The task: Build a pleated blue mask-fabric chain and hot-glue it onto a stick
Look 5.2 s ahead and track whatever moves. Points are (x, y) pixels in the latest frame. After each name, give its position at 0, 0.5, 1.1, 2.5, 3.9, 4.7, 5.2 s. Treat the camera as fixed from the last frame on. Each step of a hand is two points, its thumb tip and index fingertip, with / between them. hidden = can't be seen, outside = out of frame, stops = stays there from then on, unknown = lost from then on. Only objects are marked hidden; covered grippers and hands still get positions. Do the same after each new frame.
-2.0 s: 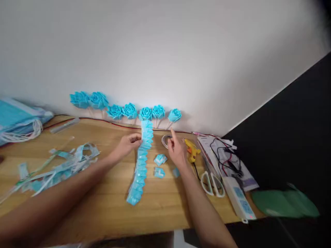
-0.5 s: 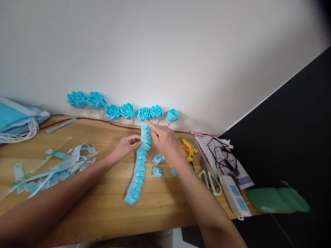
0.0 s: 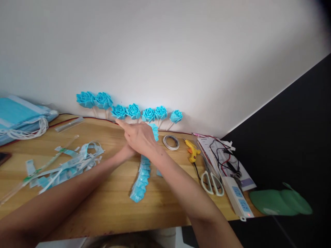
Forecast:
pleated blue mask-fabric chain: (146, 153) (146, 142) (145, 155) (145, 165) (142, 162) (142, 162) (143, 159)
right hand: (129, 130)/(115, 119) (131, 156)/(122, 140) (156, 142)/(156, 145) (151, 145)/(152, 151) (149, 146)/(148, 151) (150, 146)/(149, 152) (147, 148)/(149, 154)

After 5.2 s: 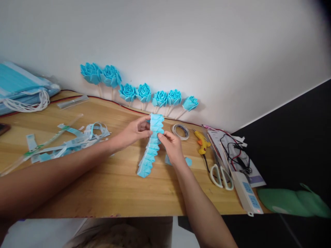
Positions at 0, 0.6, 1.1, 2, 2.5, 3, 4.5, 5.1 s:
pleated blue mask-fabric chain: (153, 145) (154, 140) (155, 140) (154, 133) (154, 129) (155, 131) (152, 118) (158, 127)
left hand: (154, 133)/(157, 120) (153, 129)/(154, 114) (154, 137)/(154, 115) (154, 134)/(153, 111) (153, 129)/(151, 109) (155, 135)/(152, 111) (151, 121)/(146, 95) (156, 130)/(152, 105)
right hand: (158, 134)/(159, 141) (157, 135)/(158, 140) (159, 134)/(160, 141) (160, 133)/(160, 141) (157, 135)/(157, 141) (158, 134)/(159, 141) (155, 138)/(155, 145) (166, 132)/(158, 130)

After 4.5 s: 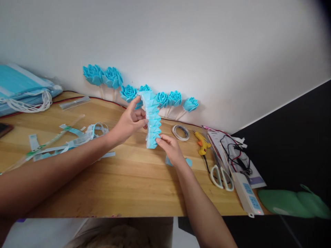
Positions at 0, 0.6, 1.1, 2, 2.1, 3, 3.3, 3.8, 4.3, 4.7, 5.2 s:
pleated blue mask-fabric chain: (153, 118) (158, 128) (156, 132) (145, 137) (144, 138) (145, 145) (150, 135) (173, 106) (169, 103) (154, 116) (151, 116)
left hand: (152, 121)/(147, 96) (157, 131)/(153, 106) (144, 106)/(152, 109) unknown
right hand: (156, 139)/(156, 145) (166, 132)/(158, 131) (160, 138)/(159, 143) (154, 138)/(149, 146) (161, 133)/(153, 134) (170, 131)/(167, 135) (179, 128)/(170, 118) (182, 128)/(158, 128) (179, 124)/(159, 128) (161, 129)/(152, 134) (156, 133)/(153, 133)

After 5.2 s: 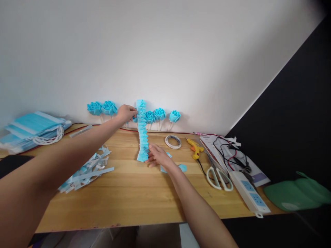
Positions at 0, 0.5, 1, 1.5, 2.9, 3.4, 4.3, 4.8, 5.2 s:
pleated blue mask-fabric chain: (143, 132) (143, 126) (141, 135) (140, 137) (146, 140) (142, 139) (143, 151) (142, 147) (142, 147)
left hand: (137, 114)/(138, 115) (139, 107)/(139, 108) (137, 114)/(136, 115) (136, 117)/(137, 118) (139, 114)/(140, 115) (136, 117)/(137, 119) (135, 144)/(135, 142) (135, 123)/(135, 125) (136, 116)/(136, 117)
right hand: (148, 145)/(146, 146) (147, 153)/(148, 140) (150, 160)/(146, 143) (151, 160)/(146, 150) (153, 159)/(148, 146) (152, 159)/(147, 146) (151, 156)/(148, 150) (151, 153)/(148, 153) (152, 156)/(151, 159)

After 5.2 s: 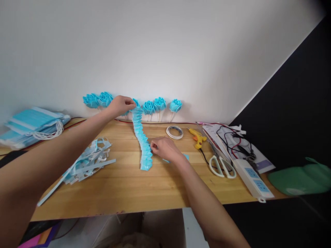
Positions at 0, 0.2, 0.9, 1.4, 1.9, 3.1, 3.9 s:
small folded blue fabric petal: hidden hidden hidden hidden (159, 148) (170, 147) (153, 143)
left hand: (134, 107)/(134, 108) (136, 106)/(137, 107) (140, 102)/(142, 103) (139, 106)/(141, 107) (139, 110)/(141, 111) (147, 160)/(152, 163) (153, 146)/(148, 151)
right hand: (153, 147)/(152, 150) (158, 149)/(156, 152) (156, 150)/(155, 152) (155, 148)/(153, 151) (166, 146)/(162, 145) (173, 147)/(168, 144) (154, 144)/(154, 143)

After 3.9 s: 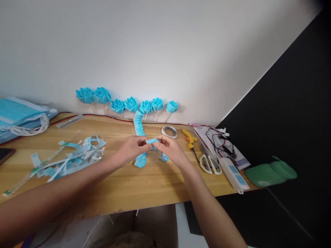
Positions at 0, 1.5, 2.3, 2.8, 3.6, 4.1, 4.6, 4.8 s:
small folded blue fabric petal: (152, 142) (146, 133) stops
left hand: (153, 145)/(147, 149) (144, 132)/(141, 136) (143, 138)/(144, 139) (142, 139)/(144, 141) (145, 136)/(143, 139) (144, 136)/(143, 140) (141, 130)/(138, 133) (143, 136)/(144, 137)
right hand: (153, 143)/(152, 142) (150, 133)/(150, 139) (148, 137)/(146, 141) stops

